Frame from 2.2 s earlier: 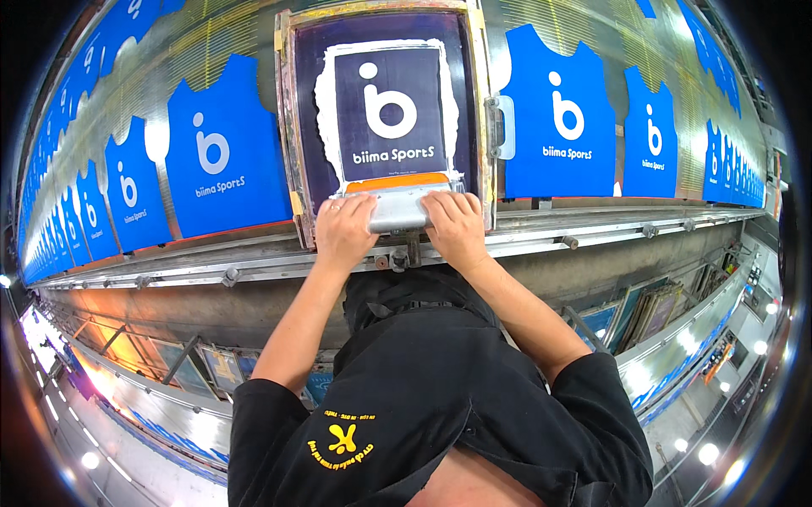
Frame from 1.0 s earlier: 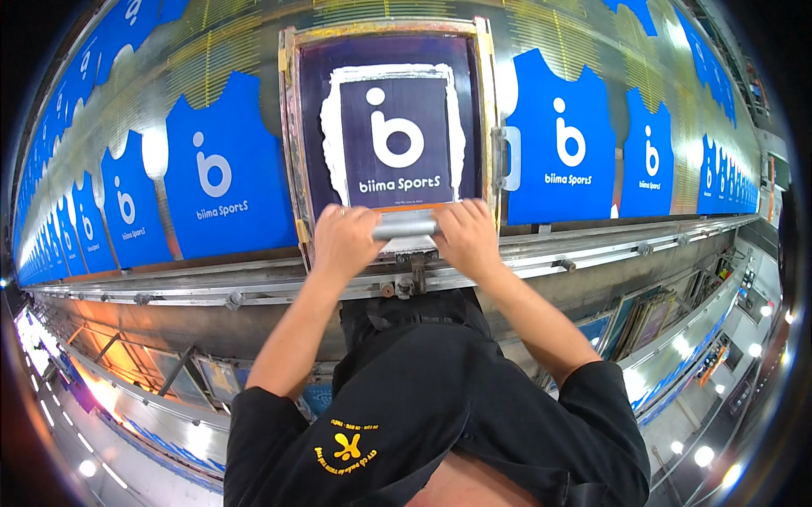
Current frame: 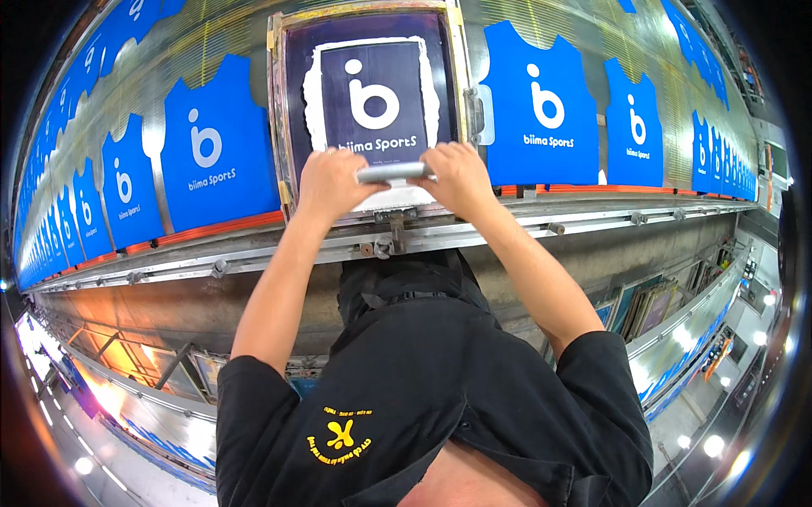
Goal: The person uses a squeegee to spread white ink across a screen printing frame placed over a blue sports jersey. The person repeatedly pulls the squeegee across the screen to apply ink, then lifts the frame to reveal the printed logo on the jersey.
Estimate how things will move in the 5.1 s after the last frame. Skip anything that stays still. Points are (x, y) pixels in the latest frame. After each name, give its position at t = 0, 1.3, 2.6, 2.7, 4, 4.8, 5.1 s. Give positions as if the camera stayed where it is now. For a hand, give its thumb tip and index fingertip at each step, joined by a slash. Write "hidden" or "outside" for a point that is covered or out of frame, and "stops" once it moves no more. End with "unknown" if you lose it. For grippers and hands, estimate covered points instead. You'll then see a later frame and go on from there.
metal squeegee with orange blade: (392, 172) (376, 78) (169, 167) (173, 166) (212, 112) (216, 214) (203, 88)
screen printing frame with logo stencil: (372, 108) (380, 111) (215, 150) stops
left hand: (385, 190)/(361, 178) (360, 97)/(361, 80) (170, 175)/(166, 177) (175, 178)/(169, 178) (203, 124)/(197, 119) (205, 229)/(201, 214) (193, 107)/(187, 105)
right hand: (414, 183)/(426, 169) (485, 79)/(487, 83) (300, 114)/(315, 107) (300, 114)/(315, 108) (226, 112)/(230, 100) (240, 219)/(230, 203) (215, 91)/(223, 80)

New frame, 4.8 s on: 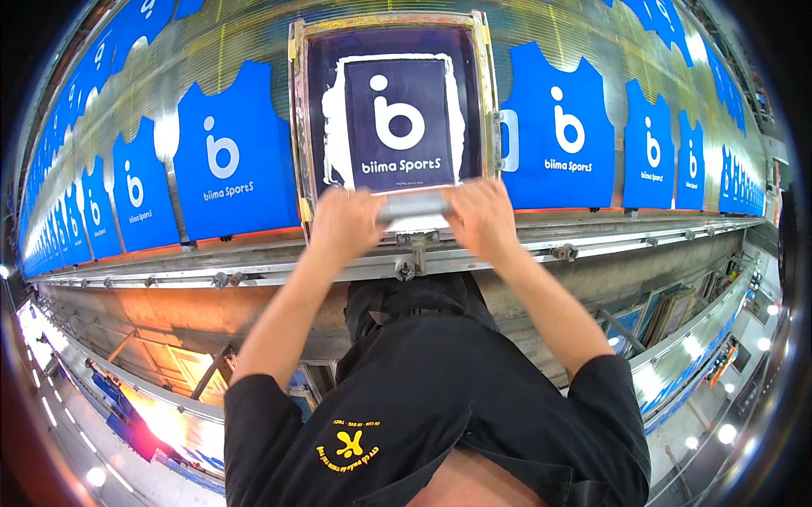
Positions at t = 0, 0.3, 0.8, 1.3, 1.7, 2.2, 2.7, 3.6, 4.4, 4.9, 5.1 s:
metal squeegee with orange blade: (411, 207) (400, 56) (404, 204) (396, 76) (396, 198) (399, 172) (402, 56) (306, 221) (228, 98) (228, 108) (236, 185)
screen printing frame with logo stencil: (395, 127) (395, 127) (395, 127) (395, 127) (395, 127) (395, 127) (401, 130) (299, 132) (246, 156) (227, 158) (227, 158)
left hand: (384, 223)/(379, 205) (383, 74)/(362, 69) (378, 212)/(376, 196) (381, 89)/(365, 82) (385, 211)/(365, 199) (395, 187)/(368, 165) (386, 69)/(379, 54) (288, 239)/(287, 217) (213, 114)/(207, 105) (225, 119)/(215, 117) (228, 200)/(220, 188)
right hand: (449, 216)/(446, 197) (421, 66)/(434, 58) (436, 210)/(434, 194) (418, 83)/(430, 74) (417, 206)/(430, 193) (446, 146)/(454, 143) (508, 114)/(506, 119) (418, 97)/(422, 93) (315, 130)/(334, 122) (240, 112)/(243, 99) (256, 196)/(247, 181)

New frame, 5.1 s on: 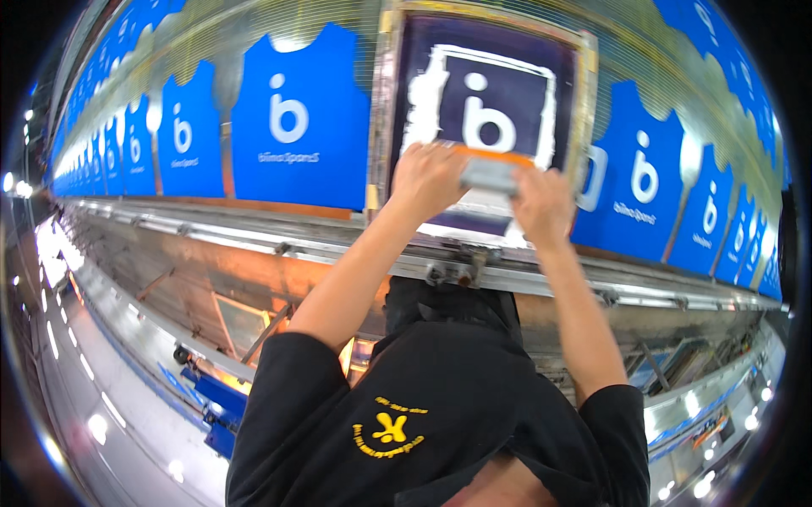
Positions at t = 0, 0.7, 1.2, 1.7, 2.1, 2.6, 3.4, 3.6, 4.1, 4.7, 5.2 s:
metal squeegee with orange blade: (488, 171) (496, 147) (487, 174) (507, 68) (485, 182) (492, 198) (509, 63) (503, 74) (462, 233) (292, 200) (286, 196)
screen printing frame with logo stencil: (482, 133) (482, 133) (482, 133) (482, 133) (482, 133) (482, 133) (484, 135) (490, 133) (482, 137) (303, 115) (303, 113)
left hand: (463, 181)/(461, 165) (479, 158)/(458, 139) (455, 177)/(459, 165) (485, 80)/(463, 68) (455, 188)/(458, 173) (478, 220)/(456, 195) (479, 64)/(482, 48) (477, 83)/(477, 65) (424, 245)/(438, 226) (264, 220)/(268, 195) (254, 206)/(259, 188)
right hand: (513, 193)/(515, 175) (523, 167)/(530, 148) (517, 194)/(518, 177) (525, 86)/(539, 78) (513, 199)/(517, 184) (498, 214)/(526, 207) (595, 150)/(594, 151) (603, 144)/(601, 146) (613, 127)/(613, 123) (392, 107)/(407, 106) (386, 110)/(406, 106)

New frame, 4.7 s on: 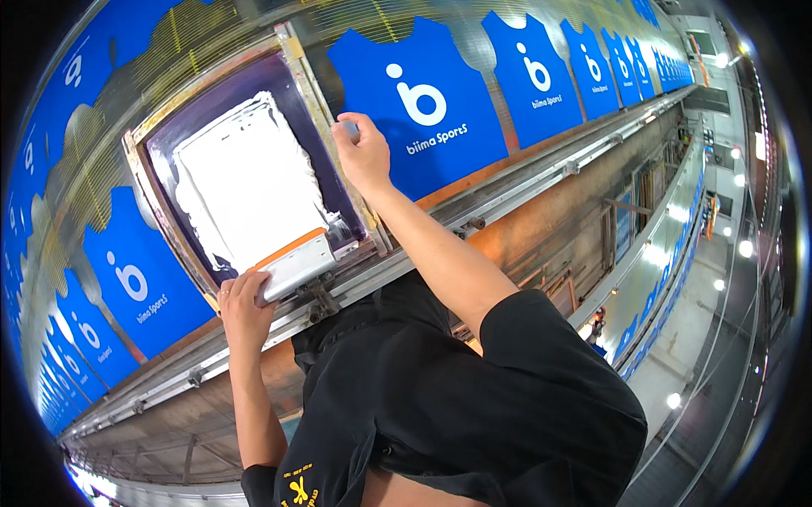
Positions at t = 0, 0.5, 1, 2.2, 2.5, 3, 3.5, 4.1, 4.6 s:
metal squeegee with orange blade: (288, 267) (282, 266) (226, 122) (283, 254) (223, 123) (285, 254) (246, 170) (267, 248) (227, 127)
left hand: (273, 305)/(263, 276) (255, 297)/(252, 275) (206, 142)/(196, 138) (269, 276)/(256, 265) (214, 146)/(199, 147) (268, 269)/(257, 257) (233, 189)/(221, 185) (272, 274)/(246, 265) (218, 151)/(197, 146)
right hand: (335, 127)/(342, 121) (328, 133)/(341, 122) (335, 127)/(354, 116) (318, 246)/(306, 230) (245, 123)/(249, 106) (314, 245)/(305, 233) (277, 165)/(270, 151) (283, 262)/(299, 232) (365, 112)/(374, 113)

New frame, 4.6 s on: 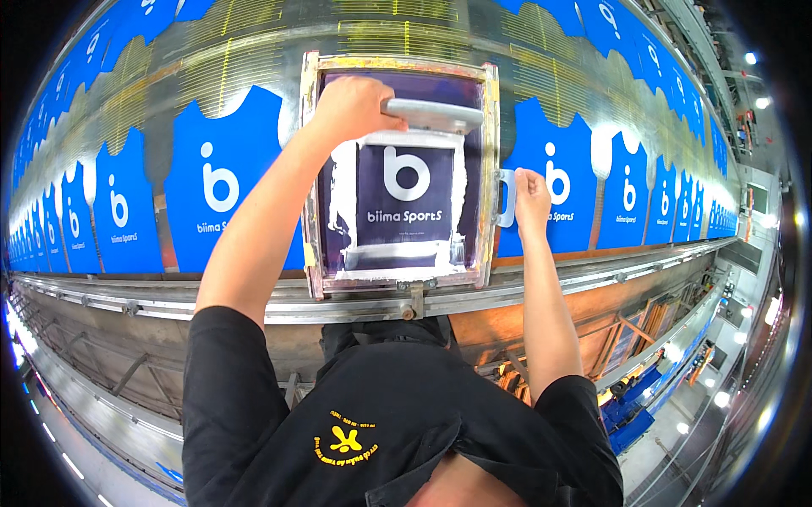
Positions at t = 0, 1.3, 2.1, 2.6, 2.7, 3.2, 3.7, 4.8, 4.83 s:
metal squeegee with orange blade: (421, 115) (243, 266) (229, 113) (230, 248) (234, 265) (221, 196) (232, 231) (244, 256) (246, 252)
screen printing frame with logo stencil: (402, 175) (241, 182) (230, 188) stops
left hand: (403, 130)/(380, 110) (221, 281)/(223, 264) (216, 127)/(207, 119) (211, 257)/(211, 240) (217, 280)/(215, 262) (211, 211)/(200, 197) (218, 240)/(213, 226) (236, 275)/(223, 262) (238, 270)/(225, 257)
right hand: (517, 169)/(517, 172) (338, 166)/(348, 158) (251, 127)/(273, 100) (250, 264)/(244, 247) (256, 286)/(248, 268) (242, 207)/(243, 191) (255, 240)/(251, 227) (253, 272)/(267, 259) (253, 268)/(271, 254)

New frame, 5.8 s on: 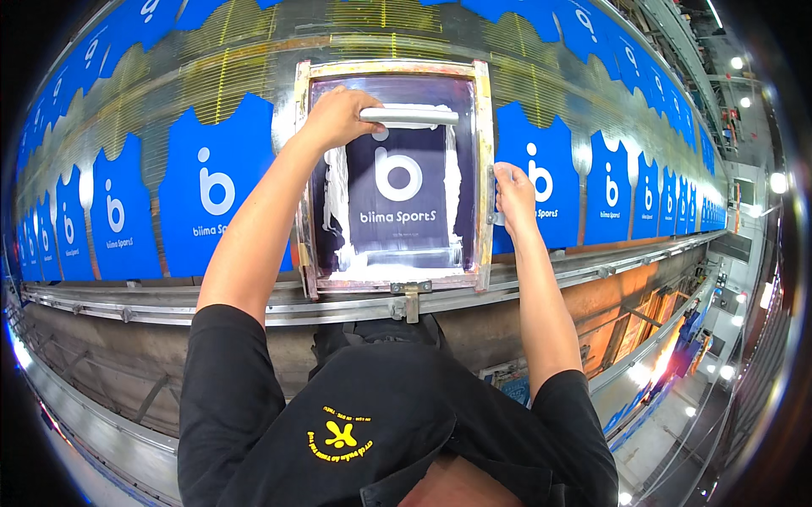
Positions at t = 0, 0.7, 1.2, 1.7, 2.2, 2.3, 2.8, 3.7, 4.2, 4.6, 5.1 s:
metal squeegee with orange blade: (400, 118) (316, 260) (205, 228) (213, 117) (202, 240) (204, 253) (187, 167) (176, 128) (173, 236) (171, 221) (145, 176)
screen printing frame with logo stencil: (395, 177) (307, 172) (221, 184) (185, 183) (185, 183) (185, 183) (185, 183) (185, 183) (185, 183) (185, 183) (175, 162)
left hand: (378, 133)/(380, 111) (292, 281)/(298, 259) (193, 244)/(190, 227) (197, 131)/(191, 115) (193, 252)/(189, 235) (194, 271)/(190, 251) (176, 182)/(170, 172) (167, 146)/(162, 138) (167, 242)/(161, 229) (163, 239)/(162, 224) (137, 189)/(137, 176)
right hand: (496, 165)/(492, 167) (424, 144)/(427, 140) (300, 166)/(315, 158) (230, 123)/(247, 100) (225, 250)/(215, 233) (227, 268)/(215, 249) (204, 176)/(208, 161) (188, 137)/(195, 124) (190, 241)/(183, 228) (174, 227)/(192, 214) (246, 123)/(260, 127)

